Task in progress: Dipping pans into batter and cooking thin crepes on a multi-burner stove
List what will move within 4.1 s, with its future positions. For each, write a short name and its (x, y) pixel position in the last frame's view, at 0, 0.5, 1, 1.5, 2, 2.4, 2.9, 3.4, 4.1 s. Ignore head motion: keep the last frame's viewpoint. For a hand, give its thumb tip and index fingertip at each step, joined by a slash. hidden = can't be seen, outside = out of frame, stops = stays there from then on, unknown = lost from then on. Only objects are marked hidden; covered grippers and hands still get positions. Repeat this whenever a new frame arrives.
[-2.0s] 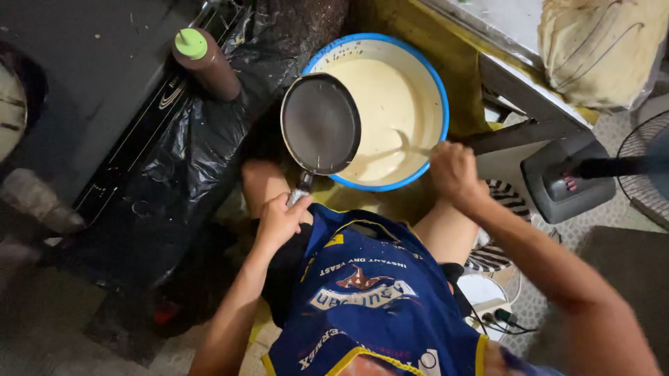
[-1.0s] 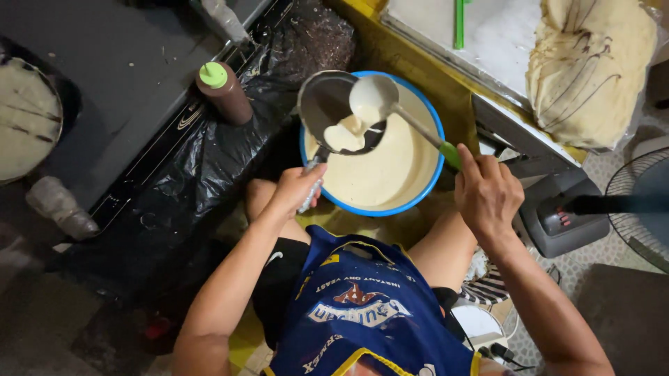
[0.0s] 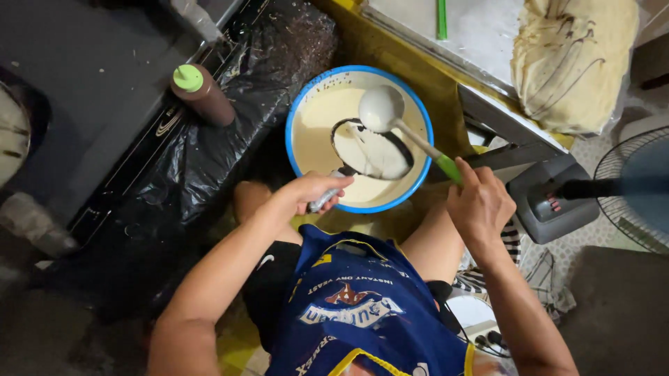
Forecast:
black crepe pan with wrapped handle: (371, 149) (391, 140) (398, 138) (406, 146) (417, 152) (424, 151) (385, 135) (369, 141) (346, 98)
black crepe pan with wrapped handle: (194, 18) (194, 18) (194, 18) (194, 18) (194, 18) (194, 18) (194, 18) (194, 18) outside
ladle with green handle: (416, 139) (452, 147) (454, 132) (451, 127) (464, 141) (481, 144) (438, 179) (394, 196) (401, 208)
left hand: (352, 177)/(339, 195) (348, 216)/(331, 220) (350, 210)/(339, 218) (355, 215)/(341, 220) (340, 208)/(326, 216) (341, 216)/(326, 223) (323, 206)/(300, 202) (299, 191)/(293, 181) (326, 177)/(328, 192)
right hand: (457, 185)/(460, 160) (484, 205)/(492, 184) (488, 190)/(494, 167) (492, 185)/(491, 165) (492, 203)/(495, 184) (504, 213)/(513, 194) (457, 219)/(469, 205) (416, 218)/(415, 215) outside/(194, 22)

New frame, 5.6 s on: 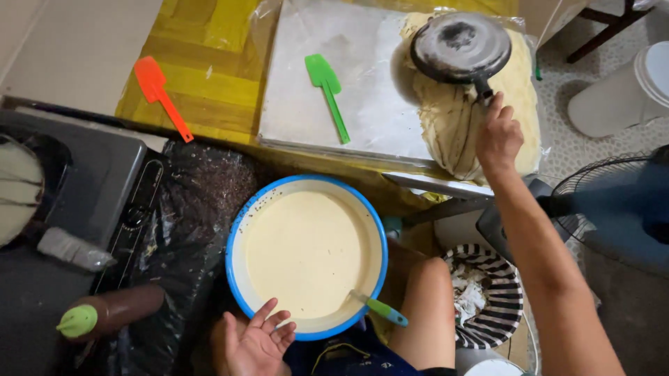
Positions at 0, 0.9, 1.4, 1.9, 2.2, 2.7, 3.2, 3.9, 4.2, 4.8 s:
black crepe pan with wrapped handle: (460, 48) (5, 373) (123, 369) (296, 312) (273, 315) outside (205, 312) (261, 279) (256, 269) (234, 270)
ladle with green handle: (370, 303) (370, 303) (370, 303) hidden hidden hidden (375, 259) (372, 249) (321, 249) (302, 254)
chocolate squeeze bottle with green cap: (113, 310) (167, 295) (202, 285) (356, 326) (350, 352) (98, 323) (97, 329) stops
left hand: (226, 315)/(275, 303) outside outside outside outside outside (259, 374)/outside (267, 326)/(260, 341) (261, 304)/(269, 322) (284, 317)/(300, 340)
right hand: (495, 115)/(503, 92) (206, 303)/(220, 295) (212, 278)/(213, 237) (369, 333)/(370, 300) (351, 363)/(369, 321) (136, 320)/(126, 273) (402, 272)/(400, 270) (430, 269)/(420, 250) (381, 274)/(366, 254) (367, 278)/(347, 260)

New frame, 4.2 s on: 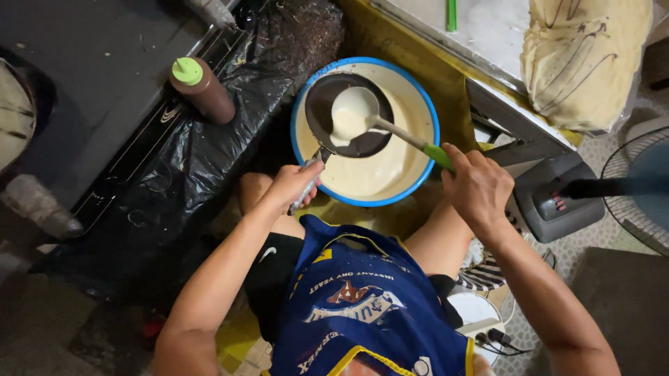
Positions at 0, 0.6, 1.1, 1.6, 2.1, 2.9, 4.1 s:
black crepe pan with wrapped handle: (348, 115) (331, 105) (379, 142) (393, 136) (385, 137) (365, 124) (358, 143)
ladle with green handle: (400, 133) (395, 119) (415, 136) (447, 142) (416, 182) (427, 134) (426, 210)
left hand: (321, 162)/(317, 183) (336, 183)/(341, 208) (355, 177)/(344, 197) (347, 207)/(342, 218) (312, 191)/(298, 191) (333, 188)/(329, 203) (298, 205)/(278, 197)
right hand: (448, 172)/(449, 145) (445, 163)/(442, 134) (449, 177)/(455, 161) (476, 197)/(488, 176) (440, 205)/(442, 194) (449, 186)/(460, 167) (281, 203)/(287, 183)

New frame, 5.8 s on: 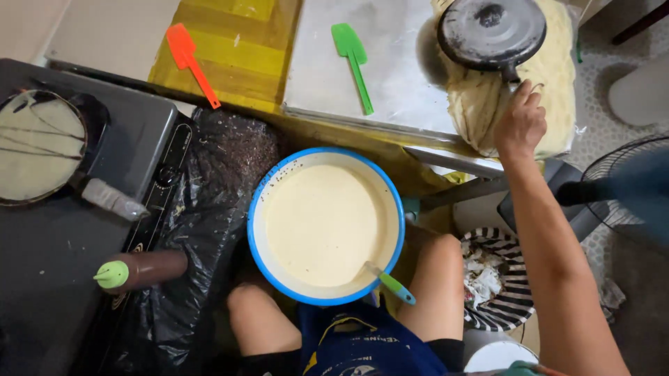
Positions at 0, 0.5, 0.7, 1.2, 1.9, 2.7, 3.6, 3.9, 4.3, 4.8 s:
black crepe pan with wrapped handle: (491, 31) (420, 52) (154, 224) (106, 370) (327, 268) outside (290, 251) (287, 230) (271, 227) (272, 221)
ladle with green handle: (387, 280) (387, 280) (387, 280) (387, 280) (387, 280) (387, 280) (396, 238) (364, 250) (327, 240) (312, 252)
chocolate squeeze bottle with green cap: (143, 269) (143, 269) (148, 262) (158, 246) (383, 293) (145, 276) stops
right hand: (519, 106)/(531, 79) (434, 134)/(429, 151) (300, 263)/(282, 285) (176, 263)/(179, 209) (385, 296)/(384, 265) (162, 289)/(160, 242) (448, 228)/(446, 226) (432, 255)/(419, 237) (397, 243)/(378, 226) (398, 261)/(374, 243)

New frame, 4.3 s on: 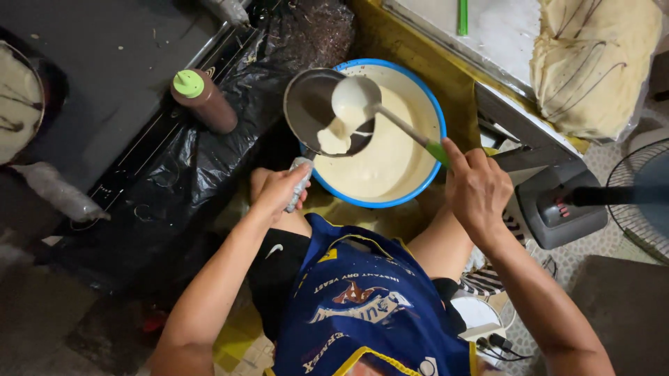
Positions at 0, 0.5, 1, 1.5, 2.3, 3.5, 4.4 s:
black crepe pan with wrapped handle: (230, 10) (230, 10) (230, 10) (230, 10) (230, 10) outside (631, 5)
black crepe pan with wrapped handle: (329, 113) (333, 107) (383, 146) (403, 142) (383, 141) (343, 113) outside
ladle with green handle: (405, 126) (398, 123) (428, 142) (460, 146) (426, 188) (422, 198) (422, 198)
left hand: (307, 165)/(306, 185) (333, 192)/(341, 200) (357, 182)/(348, 199) (363, 213)/(353, 219) (309, 193)/(304, 175) (325, 178)/(325, 187) (195, 40)/(257, 39)
right hand: (455, 163)/(447, 138) (463, 169)/(450, 144) (465, 190)/(467, 164) (491, 202)/(494, 175) (447, 210)/(453, 203) outside (569, 129)/(566, 126)

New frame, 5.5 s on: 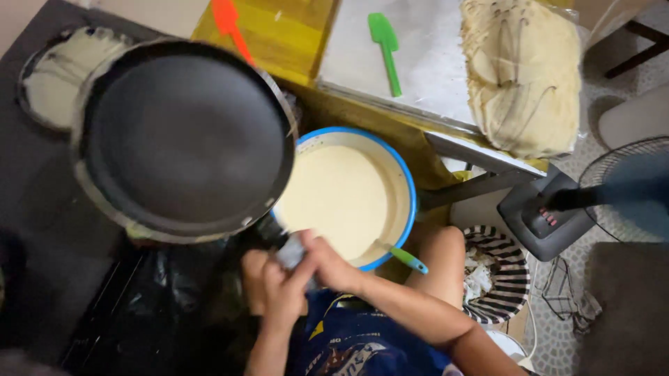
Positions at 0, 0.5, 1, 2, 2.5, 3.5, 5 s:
black crepe pan with wrapped handle: (184, 141) (131, 202) (97, 240) (275, 226) (338, 224) (243, 220) (292, 188)
ladle with green handle: (399, 254) (399, 254) (399, 254) (399, 254) (399, 254) (417, 234) (356, 165)
chocolate squeeze bottle with green cap: (168, 219) (168, 219) (168, 219) (351, 217) (405, 225) (190, 193) (190, 193)
thin crepe with chocolate lines: (517, 68) (508, 53) (517, 51) (497, 52) stops
right hand: (309, 231)/(291, 251) (483, 90)/(490, 77) (480, 87)/(485, 82) (355, 245)/(348, 200) (399, 240)/(411, 209) (381, 227)/(385, 218) (408, 189)/(393, 173)

